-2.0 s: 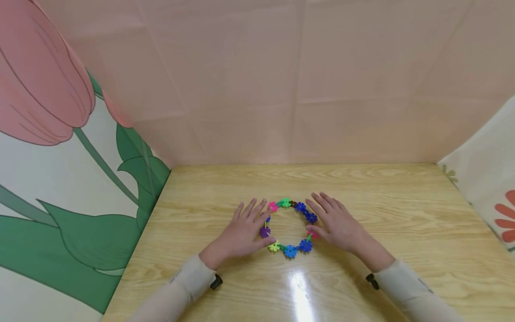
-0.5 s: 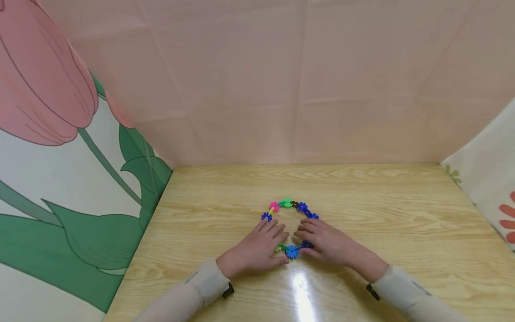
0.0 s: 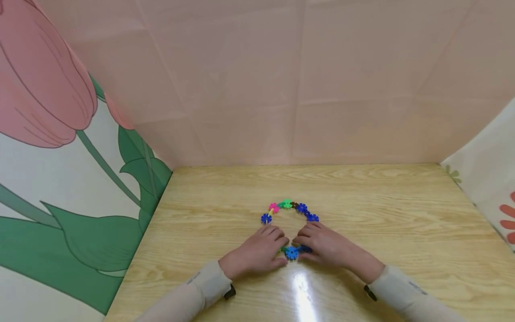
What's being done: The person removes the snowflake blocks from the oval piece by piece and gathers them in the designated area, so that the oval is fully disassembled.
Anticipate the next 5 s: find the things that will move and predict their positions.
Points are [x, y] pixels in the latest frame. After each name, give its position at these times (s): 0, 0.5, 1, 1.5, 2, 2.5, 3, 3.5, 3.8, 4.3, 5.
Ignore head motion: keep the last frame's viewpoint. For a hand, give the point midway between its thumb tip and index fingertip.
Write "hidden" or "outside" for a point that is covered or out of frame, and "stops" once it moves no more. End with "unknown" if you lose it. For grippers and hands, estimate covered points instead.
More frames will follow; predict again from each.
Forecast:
light blue snowflake block: [292, 254] [292, 253] [294, 240] [302, 226] [302, 217] [300, 215] [299, 216] [299, 216] [298, 213] [299, 211] [296, 210]
dark blue snowflake block: [306, 244] [305, 240] [305, 237] [310, 226] [310, 217] [310, 215] [309, 215] [310, 216] [309, 214] stops
left hand: [298, 251] [294, 250] [295, 237] [295, 224] [296, 213] [296, 211] [301, 218] [304, 219] [302, 216] [299, 215] [299, 222]
right hand: [306, 251] [308, 251] [308, 242] [307, 230] [307, 219] [306, 218] [306, 220] [306, 220] [305, 217] [305, 214] [309, 212]

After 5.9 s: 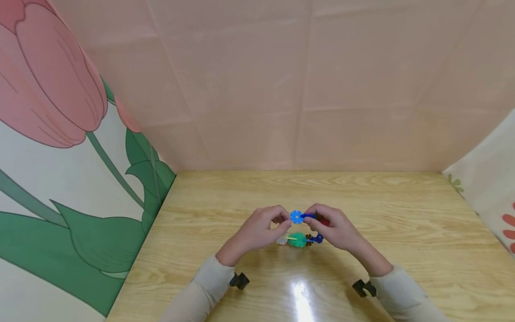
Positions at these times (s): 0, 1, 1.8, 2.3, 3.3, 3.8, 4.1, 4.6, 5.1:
light blue snowflake block: [297, 216] [293, 217] [286, 217] [272, 216] [236, 214] [229, 215] stops
dark blue snowflake block: [308, 216] [306, 217] [309, 214] [308, 213] [306, 210] [305, 211] [304, 212] [302, 212] [296, 213]
light green snowflake block: hidden hidden hidden [316, 220] [315, 214] [315, 216] [314, 215] [312, 215] [306, 216]
pink snowflake block: hidden hidden hidden [326, 223] [326, 217] [326, 217] [326, 216] [323, 217] [317, 218]
left hand: [300, 224] [309, 220] [301, 218] [287, 217] [250, 214] [243, 215] [242, 214] [249, 209] [275, 210]

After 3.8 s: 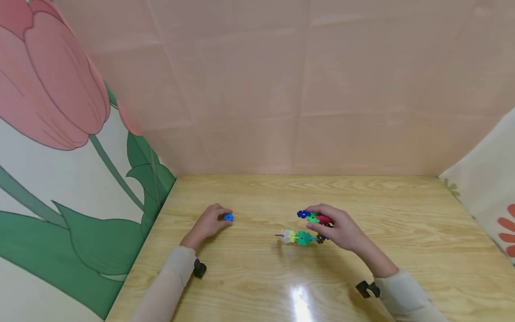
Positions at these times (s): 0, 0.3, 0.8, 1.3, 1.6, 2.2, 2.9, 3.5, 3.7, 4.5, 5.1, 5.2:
dark blue snowflake block: [303, 214] [303, 214] [301, 214] [294, 215] [293, 215] [291, 219] [291, 219] [290, 219] [289, 221] [281, 215] [257, 215] [253, 216]
light green snowflake block: [313, 218] [312, 218] [311, 218] [304, 218] [303, 218] [302, 222] [302, 223] [300, 223] [300, 225] [301, 221] stops
pink snowflake block: [324, 219] [324, 218] [321, 219] [315, 220] [315, 220] [313, 222] [313, 222] [311, 222] [310, 223] [313, 221] stops
left hand: [242, 218] [241, 217] [248, 212] [274, 212] [291, 216] [304, 223] [304, 224] [303, 224] [303, 224] [294, 215] [269, 216] [265, 217]
right hand: [316, 221] [315, 220] [315, 220] [312, 221] [311, 220] [309, 224] [310, 225] [309, 225] [308, 227] [309, 223] stops

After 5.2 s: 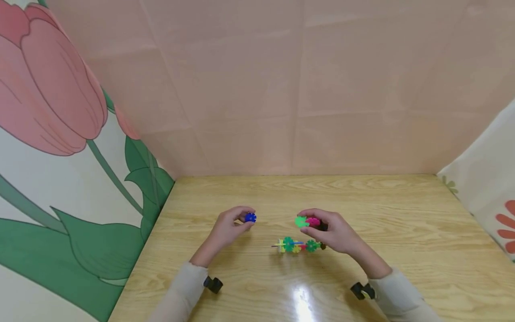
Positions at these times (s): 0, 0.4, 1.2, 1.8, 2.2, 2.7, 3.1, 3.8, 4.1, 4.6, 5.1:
dark blue snowflake block: [250, 217] [234, 220] [213, 223] stops
light green snowflake block: [302, 222] [302, 222] [300, 220] [300, 219] [298, 221] [297, 224] [297, 226] [293, 227] stops
pink snowflake block: [314, 222] [314, 221] [313, 220] [312, 220] [309, 221] [309, 223] [307, 225] stops
left hand: [263, 218] [246, 221] [225, 223] [225, 224] [225, 222] [253, 213] [285, 221] [306, 227] stops

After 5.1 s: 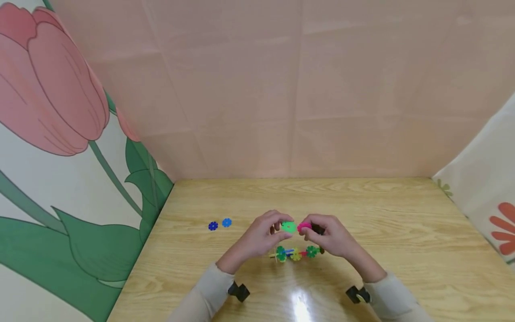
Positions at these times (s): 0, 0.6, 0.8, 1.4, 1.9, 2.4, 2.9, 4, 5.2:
multicolored snowflake block ring: [302, 247] [301, 242] [301, 239] [305, 240] [304, 241] [303, 239] [304, 236] [301, 242] [300, 241]
light green snowflake block: [289, 226] [266, 226] [256, 230] [217, 221] [206, 217] [205, 217] hidden [205, 217] [205, 217]
pink snowflake block: [304, 227] [305, 221] [305, 219] [305, 219] [303, 220] [302, 220] [301, 218] [291, 222] [286, 222]
left hand: [302, 228] [279, 228] [270, 231] [229, 222] [218, 217] [215, 215] [222, 204] [290, 220] [300, 225]

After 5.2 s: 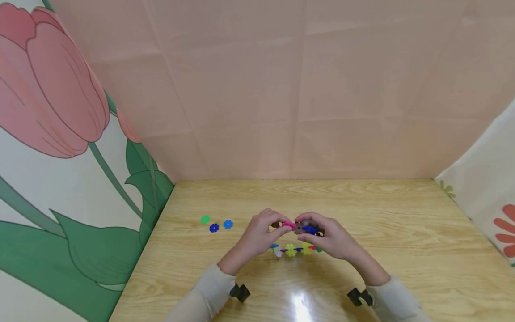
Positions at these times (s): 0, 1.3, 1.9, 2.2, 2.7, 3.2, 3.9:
pink snowflake block: [288, 224] [281, 221] [239, 220] [222, 225] [204, 228] [199, 229] hidden
left hand: [302, 227] [294, 224] [250, 221] [232, 225] [214, 227] [209, 228] [221, 219]

